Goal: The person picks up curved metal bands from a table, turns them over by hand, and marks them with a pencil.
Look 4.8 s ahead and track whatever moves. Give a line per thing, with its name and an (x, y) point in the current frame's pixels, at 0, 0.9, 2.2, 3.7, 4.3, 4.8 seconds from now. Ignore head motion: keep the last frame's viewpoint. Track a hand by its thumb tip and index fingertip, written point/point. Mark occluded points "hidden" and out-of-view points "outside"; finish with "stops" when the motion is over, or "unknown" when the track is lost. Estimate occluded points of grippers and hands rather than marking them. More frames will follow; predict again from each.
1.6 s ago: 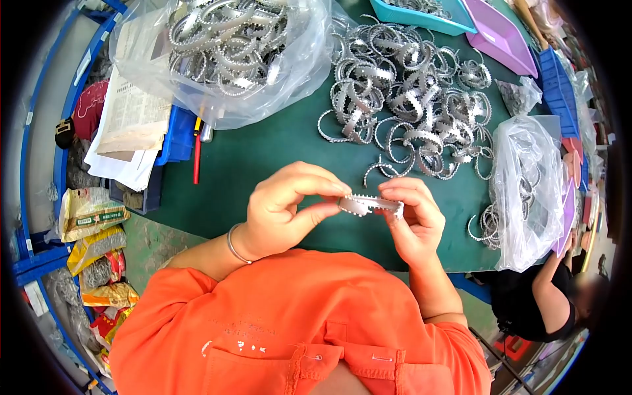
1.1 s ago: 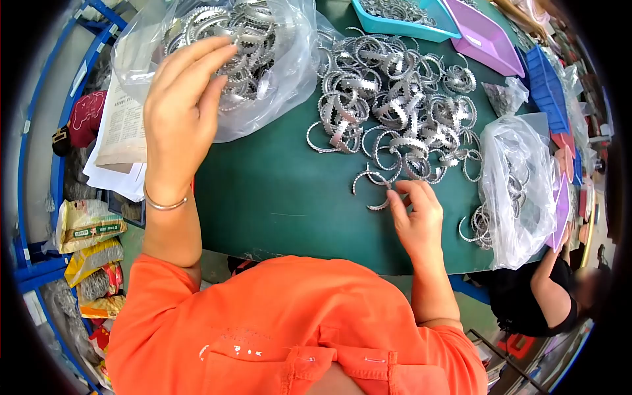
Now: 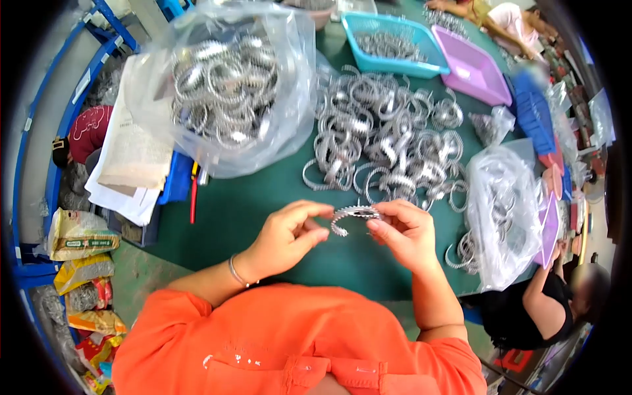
serrated curved metal band: (354, 214) (370, 184) hidden hidden hidden hidden
tangled bunch of metal bands: hidden hidden (348, 194) (345, 201) (345, 206) (343, 198)
left hand: (322, 231)/(330, 212) (327, 191)/(324, 147) (313, 217)/(321, 218) (335, 219)/(329, 190) (326, 202)/(327, 187) (320, 190)/(315, 171)
right hand: (370, 225)/(372, 210) (376, 175)/(378, 157) (364, 202)/(370, 199) (352, 203)/(369, 178) (355, 200)/(362, 177) (400, 204)/(406, 184)

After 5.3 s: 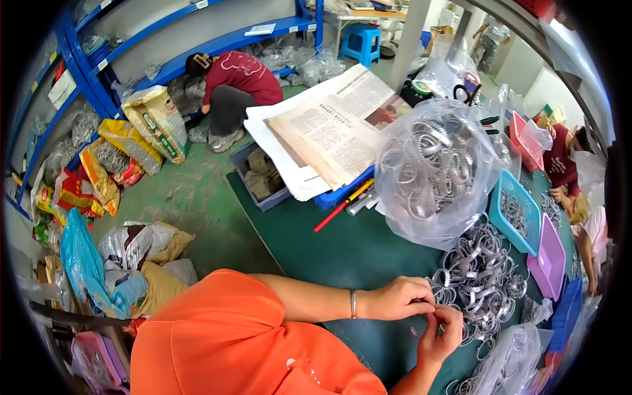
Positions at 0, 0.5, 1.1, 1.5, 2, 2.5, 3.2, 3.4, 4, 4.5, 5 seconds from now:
tangled bunch of metal bands: (443, 296) (434, 301) (433, 304) (433, 303) (433, 303) (433, 304) (433, 297) stops
left hand: (429, 311)/(430, 304) (423, 297)/(424, 287) (425, 294)/(428, 290) (425, 295)/(426, 293) (426, 294)/(426, 292) (426, 297)/(423, 291) (379, 329)/(388, 324) (378, 328)/(386, 324) (375, 336)/(391, 322) (373, 337)/(392, 321) (374, 349)/(392, 338)
right hand: (434, 313)/(439, 312) (441, 324)/(456, 313) (436, 321)/(447, 310) (442, 318)/(451, 307) (442, 318)/(450, 308) (440, 317)/(447, 308) (407, 344)/(403, 337) (403, 350)/(401, 341) (398, 347)/(399, 339) (402, 347)/(401, 341) (386, 346)/(388, 343)

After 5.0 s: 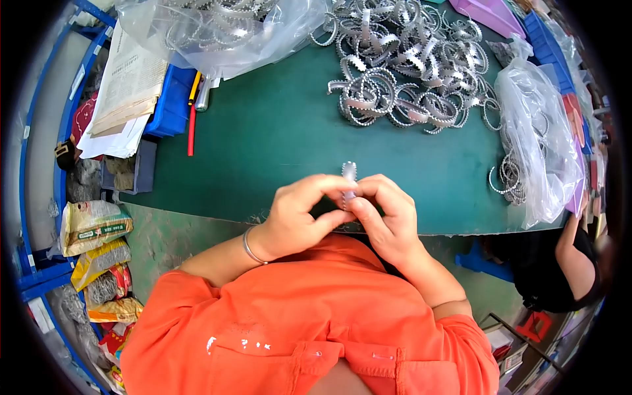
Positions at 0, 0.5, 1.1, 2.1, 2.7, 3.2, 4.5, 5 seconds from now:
serrated curved metal band: (349, 182) (365, 164) (363, 165) (365, 194) (355, 201) (351, 197) (365, 184) (567, 129)
left hand: (349, 211)/(350, 183) (325, 176)/(339, 165) (327, 179)/(338, 167) (330, 187)/(341, 177) (333, 200)/(339, 177) (344, 210)/(352, 194) (333, 203)/(337, 185) (282, 239)/(286, 224)
right hand: (356, 197)/(356, 192) (397, 174)/(387, 183) (395, 172)/(384, 183) (392, 199)/(389, 195) (377, 220)/(396, 210) (364, 211)/(378, 191) (408, 184)/(386, 172) (552, 144)/(562, 137)

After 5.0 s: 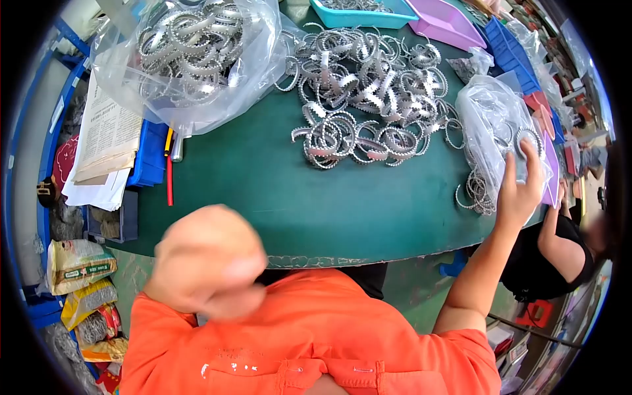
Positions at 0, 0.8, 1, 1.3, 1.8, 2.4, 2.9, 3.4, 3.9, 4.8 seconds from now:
tangled bunch of metal bands: (328, 138) (330, 161) (336, 147) (370, 119) (366, 108) (355, 107) stops
serrated curved metal band: hidden hidden (368, 123) (400, 107) (405, 128) (313, 184) (313, 183) (311, 186) (315, 189) (314, 197)
right hand: (513, 156)/(523, 147) (370, 164)/(377, 133) (381, 151)/(383, 133) (404, 140)/(413, 125) (406, 137)/(414, 122) (362, 179)/(341, 178) (345, 194)/(336, 183) (343, 199)/(337, 183) (347, 200)/(340, 184) (325, 215)/(326, 210)

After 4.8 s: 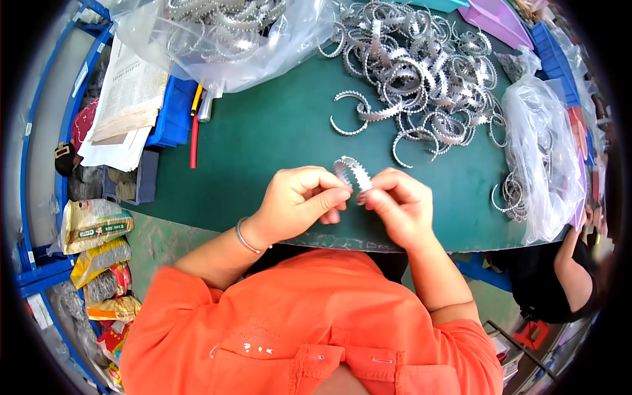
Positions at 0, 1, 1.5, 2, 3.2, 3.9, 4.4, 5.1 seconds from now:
serrated curved metal band: (354, 174) (362, 156) (361, 156) (363, 184) (367, 179) hidden hidden hidden
serrated curved metal band: (414, 136) (414, 136) (414, 136) (414, 136) (414, 136) (414, 136) (378, 150) (353, 163)
left hand: (339, 193)/(342, 189) (324, 172)/(344, 156) (323, 168)/(341, 155) (330, 179)/(335, 163) (326, 186)/(328, 166) (334, 190)/(338, 185) (339, 185)/(343, 155) (331, 179)/(339, 151)
right hand: (363, 195)/(364, 190) (399, 164)/(387, 176) (400, 162)/(385, 175) (390, 175)/(391, 149) (391, 185)/(402, 165) (579, 176)/(588, 157) (401, 147)/(406, 143) (384, 156)/(369, 159)

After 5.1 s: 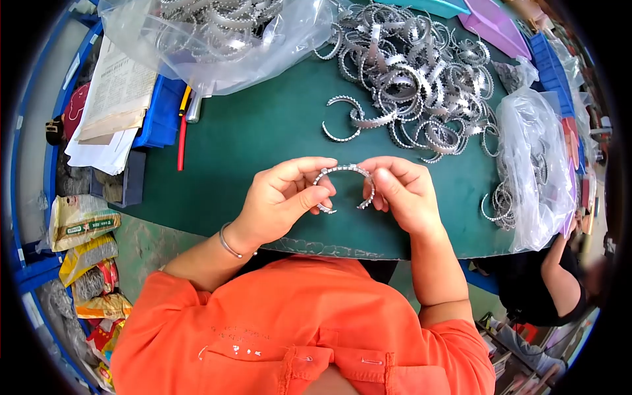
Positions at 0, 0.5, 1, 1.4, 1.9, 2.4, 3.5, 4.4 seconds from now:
serrated curved metal band: (345, 172) (346, 166) (343, 164) (347, 157) (349, 158) (351, 163) (334, 179) (349, 150)
left hand: (323, 189)/(331, 160) (326, 200)/(332, 159) (324, 198)/(328, 154) (324, 197)/(326, 153) (321, 189)/(331, 157) (325, 193)/(337, 160) (333, 204)/(329, 196) (319, 181)/(329, 157)
right hand: (377, 167)/(361, 169) (383, 158)/(362, 169) (375, 165)/(361, 166) (375, 167)/(368, 160) (379, 168)/(372, 161) (377, 186)/(376, 170) (344, 200)/(346, 192) (385, 155)/(371, 168)

